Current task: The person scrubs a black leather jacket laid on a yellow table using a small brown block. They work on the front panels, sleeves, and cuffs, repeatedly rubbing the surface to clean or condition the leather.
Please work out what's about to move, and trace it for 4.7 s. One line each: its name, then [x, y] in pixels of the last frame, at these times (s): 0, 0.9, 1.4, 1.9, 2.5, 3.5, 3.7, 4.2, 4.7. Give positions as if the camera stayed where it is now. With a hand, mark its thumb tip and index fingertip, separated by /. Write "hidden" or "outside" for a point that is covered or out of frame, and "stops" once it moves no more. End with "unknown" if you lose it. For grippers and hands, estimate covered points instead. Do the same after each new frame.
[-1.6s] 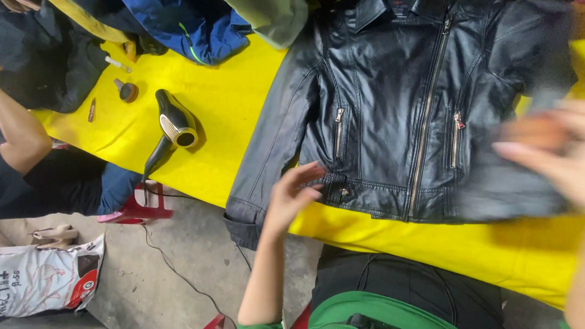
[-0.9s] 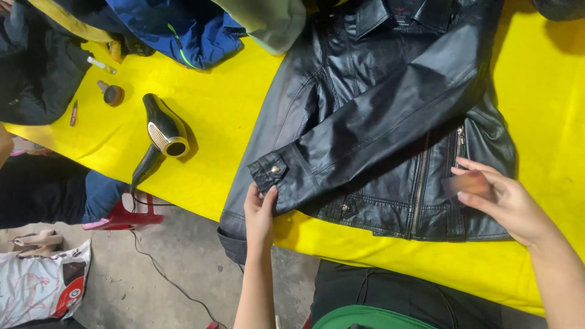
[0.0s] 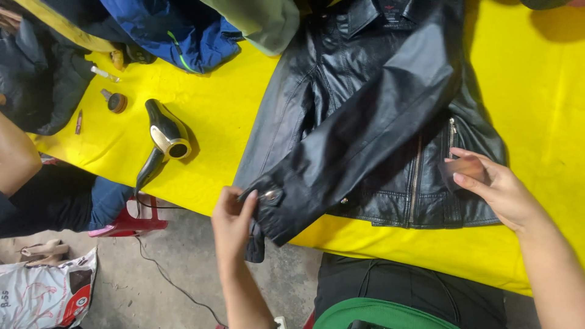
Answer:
small brown sponge block: [462, 172] [459, 170] [502, 74] outside outside [358, 139] [404, 84] [422, 71] outside
left hand: [257, 194]/[251, 200] [251, 198]/[233, 186] [308, 156]/[303, 143] [305, 153]/[303, 158] [295, 154]/[289, 153] [354, 164]/[331, 132] stops
right hand: [455, 180]/[451, 152] [453, 179]/[450, 156] [504, 72]/[504, 67] outside outside [355, 148]/[353, 128] [402, 91]/[405, 81] [419, 80]/[423, 74] outside

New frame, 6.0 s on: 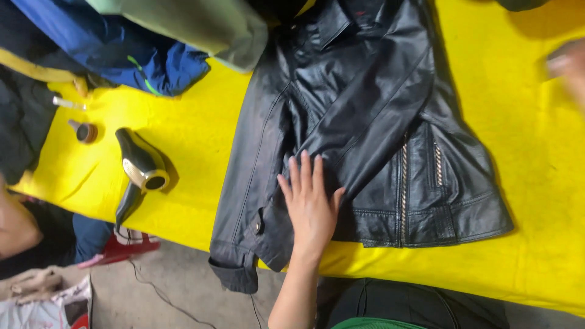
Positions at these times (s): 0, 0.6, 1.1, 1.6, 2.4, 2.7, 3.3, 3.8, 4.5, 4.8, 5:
small brown sponge block: [565, 58] [372, 113] [359, 134] [353, 148] [429, 51] [431, 46] [429, 43] [430, 49] [421, 57] [379, 108] [397, 86]
right hand: [516, 74]/[528, 66] [370, 125]/[372, 111] [364, 141]/[364, 132] [363, 154]/[362, 144] [421, 67]/[426, 58] [424, 59]/[430, 48] [418, 57]/[426, 49] [420, 60]/[424, 54] [414, 66]/[423, 57] [381, 115]/[377, 103] [396, 100]/[395, 86]

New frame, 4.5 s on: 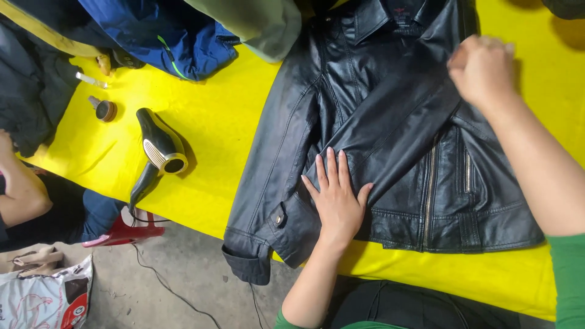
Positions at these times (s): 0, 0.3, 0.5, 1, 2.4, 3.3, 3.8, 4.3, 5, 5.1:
black leather jacket: [395, 133] [395, 133] [395, 133] [395, 133] [395, 135] hidden hidden [408, 137] [431, 152] [433, 144]
small brown sponge block: [457, 60] [410, 108] [430, 87] [426, 93] [521, 213] hidden hidden [570, 275] outside [576, 262]
left hand: [371, 183]/[342, 152] [370, 186]/[342, 154] [370, 185]/[341, 154] [370, 184]/[340, 154] [283, 214]/[274, 220] outside [277, 217]/[276, 218] [220, 242]/[227, 236] [535, 289]/[505, 251] [535, 298]/[515, 255]
right hand: [449, 68]/[460, 60] [411, 116]/[408, 103] [427, 102]/[428, 87] [426, 101]/[425, 87] [521, 216]/[515, 199] unknown

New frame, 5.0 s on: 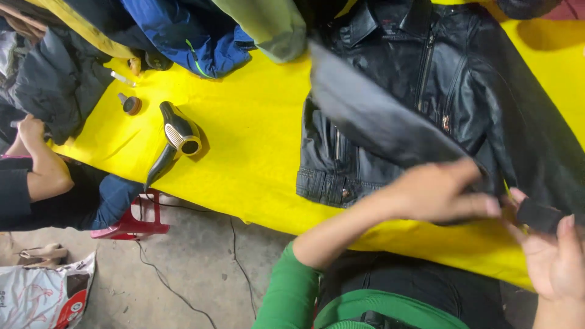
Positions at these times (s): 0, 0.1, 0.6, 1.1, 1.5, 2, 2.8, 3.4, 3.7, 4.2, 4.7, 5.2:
black leather jacket: [407, 119] [410, 116] [411, 123] [406, 123] [403, 124] [403, 129] [402, 130] [407, 126] [405, 131] [406, 133] [404, 131] [401, 125]
small brown sponge block: [541, 217] [535, 216] [493, 221] [492, 236] [475, 234] [477, 231] [435, 227] [487, 244] [477, 248] [487, 237] [438, 251] [461, 268]
left hand: [481, 206]/[465, 192] [485, 220]/[477, 201] [315, 111]/[309, 94] [306, 104]/[299, 88] [325, 44]/[312, 38] [318, 27]/[314, 46] [356, 93]/[355, 69] [427, 187]/[424, 147] [425, 211]/[426, 172] [419, 212]/[407, 212] [415, 207]/[407, 214] [402, 178]/[396, 152]
right hand: [563, 217]/[519, 199] [562, 213]/[526, 196] [493, 222]/[499, 213] [484, 240]/[489, 231] [468, 241]/[470, 224] [466, 232]/[466, 215] [428, 230]/[428, 215] [484, 248]/[476, 227] [474, 253]/[472, 229] [504, 236]/[482, 227] [436, 259]/[432, 240] [448, 282]/[449, 247]

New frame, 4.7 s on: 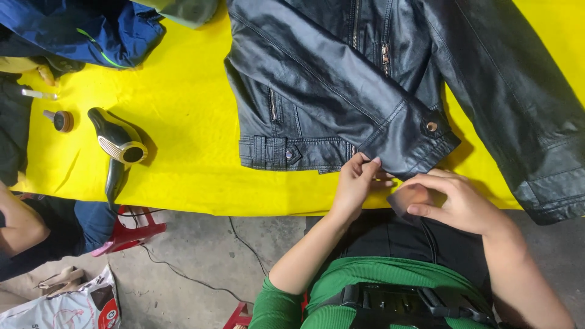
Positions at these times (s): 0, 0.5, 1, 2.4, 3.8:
black leather jacket: [355, 73] [345, 61] stops
small brown sponge block: [409, 200] [434, 213] [430, 200] outside outside
left hand: [380, 159]/[373, 168] [356, 134]/[343, 106] [379, 151]/[343, 103] [425, 172]/[409, 122] [420, 175]/[405, 124]
right hand: [408, 211]/[402, 189] [422, 231]/[419, 193] [419, 213]/[418, 162] outside outside

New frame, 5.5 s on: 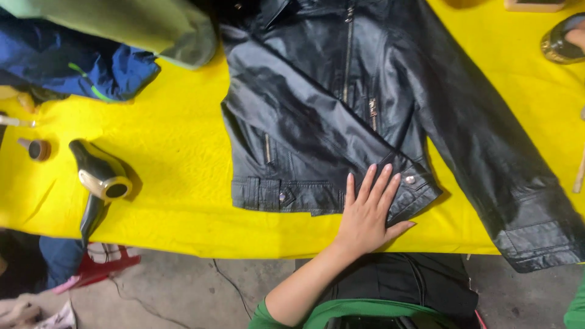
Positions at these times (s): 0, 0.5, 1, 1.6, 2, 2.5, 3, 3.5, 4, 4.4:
small brown sponge block: hidden [408, 135] [348, 149] [322, 134] [359, 165] [289, 102] [319, 131] [310, 118] [300, 80] [325, 137]
left hand: [414, 224]/[399, 173] [429, 233]/[421, 191] [428, 240]/[418, 191] [427, 240]/[417, 190] [421, 240]/[414, 192] [379, 199]/[364, 151] [379, 198]/[364, 152] [380, 195]/[366, 155] [333, 178]/[324, 148] [282, 106]/[278, 82]

